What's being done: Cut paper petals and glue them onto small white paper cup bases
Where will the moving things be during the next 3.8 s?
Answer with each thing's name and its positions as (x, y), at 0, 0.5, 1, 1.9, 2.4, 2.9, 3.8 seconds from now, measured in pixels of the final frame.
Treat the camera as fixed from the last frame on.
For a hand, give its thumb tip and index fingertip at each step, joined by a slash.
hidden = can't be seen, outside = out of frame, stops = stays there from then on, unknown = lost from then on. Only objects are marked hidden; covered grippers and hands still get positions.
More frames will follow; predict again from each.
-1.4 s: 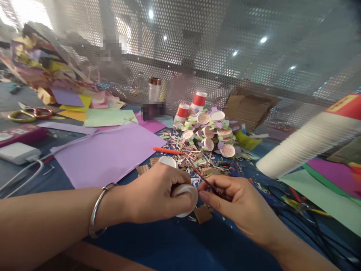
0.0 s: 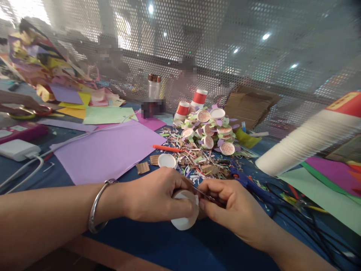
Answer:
white paper cup base: (184, 210) (184, 209) (185, 214) (191, 184) (192, 185) (192, 188) (188, 183)
small dark red scissors: (210, 197) (210, 197) (213, 198) (212, 186) (213, 189) (213, 191) (217, 178)
left hand: (188, 209)/(185, 215) (186, 208)/(180, 211) (191, 216)/(185, 216) (194, 185)/(193, 194) (194, 187)/(192, 198) (194, 189)/(190, 199) (194, 184)/(190, 191)
right hand: (191, 211)/(197, 210) (190, 211)/(198, 211) (196, 211)/(205, 215) (203, 191)/(206, 198) (204, 195)/(212, 202) (204, 194)/(216, 206) (209, 180)/(211, 189)

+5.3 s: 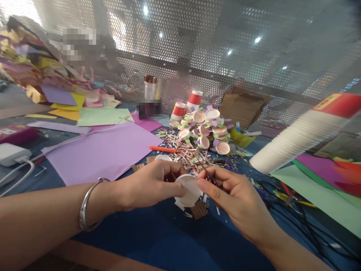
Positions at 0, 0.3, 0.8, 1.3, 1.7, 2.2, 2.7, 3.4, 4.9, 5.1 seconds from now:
white paper cup base: (188, 190) (194, 186) (181, 175) (181, 174) (181, 175) (183, 175) (181, 174) (182, 175) (178, 203) (179, 206)
small dark red scissors: (210, 177) (215, 169) (203, 175) (200, 182) (198, 182) (201, 180) (196, 188) (204, 189) (204, 185) (203, 182)
left hand: (190, 195)/(187, 192) (191, 216)/(202, 177) (182, 193)/(184, 169) (172, 183)/(183, 172) (168, 182)/(183, 172) (184, 193)/(191, 168) (187, 191)/(187, 166) (188, 191)/(189, 166) (196, 206)/(182, 210) (197, 209)/(181, 213)
right hand: (197, 180)/(196, 184) (203, 172)/(201, 178) (209, 174)/(201, 183) (194, 185)/(200, 201) (196, 185)/(207, 207) (199, 187)/(209, 206) (191, 194)/(205, 211) (193, 192)/(208, 208) (188, 200)/(195, 200) (192, 198)/(197, 201)

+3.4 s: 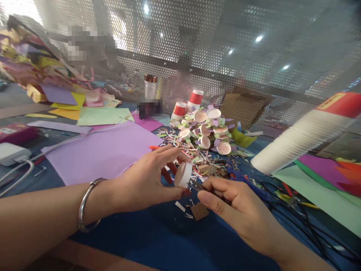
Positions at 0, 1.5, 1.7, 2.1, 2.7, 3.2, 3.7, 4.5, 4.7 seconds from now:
white paper cup base: (183, 175) (179, 204) (179, 207) (186, 207) (185, 188) (186, 188) (186, 191) stops
small dark red scissors: (205, 190) (205, 186) (205, 183) (210, 182) (205, 184) (207, 189) (207, 192) stops
left hand: (189, 192)/(190, 166) (197, 207)/(183, 211) (198, 210)/(181, 214) (205, 211)/(189, 217) (194, 184)/(183, 199) (199, 190)/(189, 200) (200, 194)/(187, 206) (198, 195)/(186, 203) (198, 195)/(185, 207)
right hand: (195, 193)/(209, 209) (189, 201)/(196, 201) (193, 199)/(198, 202) (196, 195)/(202, 200) (197, 191)/(202, 200) (198, 195)/(206, 205) (199, 199)/(210, 209) stops

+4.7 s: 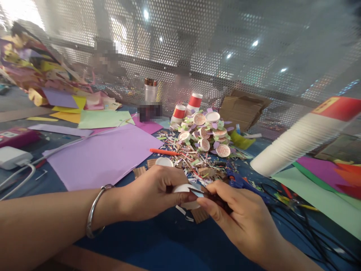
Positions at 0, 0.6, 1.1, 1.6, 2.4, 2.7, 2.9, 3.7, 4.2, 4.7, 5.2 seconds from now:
white paper cup base: (188, 196) (187, 198) (186, 197) (186, 199) (181, 194) (175, 201) (169, 196) (169, 196) (169, 196) (171, 195) (183, 191)
white paper cup base: (164, 163) (164, 163) (164, 163) (164, 163) (164, 163) (164, 163) (165, 167) (185, 175) (195, 189) stops
small dark red scissors: (209, 195) (207, 195) (207, 194) (206, 194) (210, 170) (208, 171) (206, 174) (209, 175) (208, 172) (209, 179) (213, 183)
left hand: (198, 198)/(186, 210) (199, 198)/(184, 211) (199, 198)/(185, 209) (199, 198)/(186, 212) (189, 196)/(184, 196) (188, 190)/(186, 185) (171, 158)/(171, 160) (175, 169)/(191, 170) (179, 172)/(193, 165) (163, 184)/(158, 188) (188, 177)/(185, 170)
right hand: (200, 200)/(210, 212) (198, 199)/(209, 210) (199, 197)/(211, 212) (197, 196)/(211, 214) (206, 176)/(211, 190) (204, 176)/(206, 187) (203, 177)/(205, 187) (198, 179)/(198, 183) stops

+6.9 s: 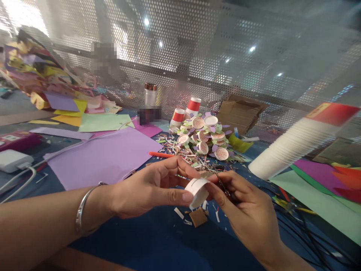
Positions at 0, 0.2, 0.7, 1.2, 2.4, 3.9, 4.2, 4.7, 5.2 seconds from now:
white paper cup base: (195, 191) (194, 196) (193, 204) (193, 207) (189, 182) (181, 175) stops
white paper cup base: (200, 194) (200, 199) (199, 205) (199, 208) (195, 182) (189, 175) stops
small dark red scissors: (224, 188) (225, 191) (222, 200) (221, 201) (212, 178) (199, 183) stops
left hand: (195, 199)/(196, 181) (196, 212)/(202, 184) (194, 234)/(199, 186) (195, 239)/(197, 187) (197, 185)/(196, 170) (176, 186)/(198, 169) (176, 186)/(195, 167) stops
right hand: (206, 184)/(206, 186) (208, 188)/(207, 188) (206, 196)/(207, 196) (205, 199)/(206, 197) (197, 179)/(197, 176) (198, 186)/(197, 193) (200, 186)/(200, 199) (200, 187)/(199, 195) (199, 187)/(199, 196)

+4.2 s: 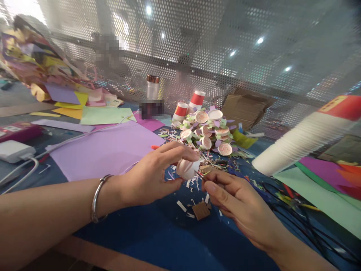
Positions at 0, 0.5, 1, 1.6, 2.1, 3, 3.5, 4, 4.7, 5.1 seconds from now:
small dark red scissors: (202, 177) (202, 177) (202, 178) (205, 179) (202, 178) (201, 177) (202, 179) (202, 184) stops
left hand: (179, 179)/(200, 161) (181, 180)/(197, 159) (182, 180)/(197, 162) (183, 184)/(199, 164) (181, 183)/(195, 165) (182, 184)/(196, 167) (185, 180)/(190, 161) (185, 182)/(192, 163) (186, 183)/(192, 163) (183, 183)/(192, 163)
right hand: (204, 180)/(204, 193) (204, 180)/(203, 189) (203, 180)/(202, 189) (204, 184)/(206, 195) (201, 182)/(203, 193) (200, 183)/(200, 191) (201, 184)/(200, 191) (198, 189)/(200, 196) stops

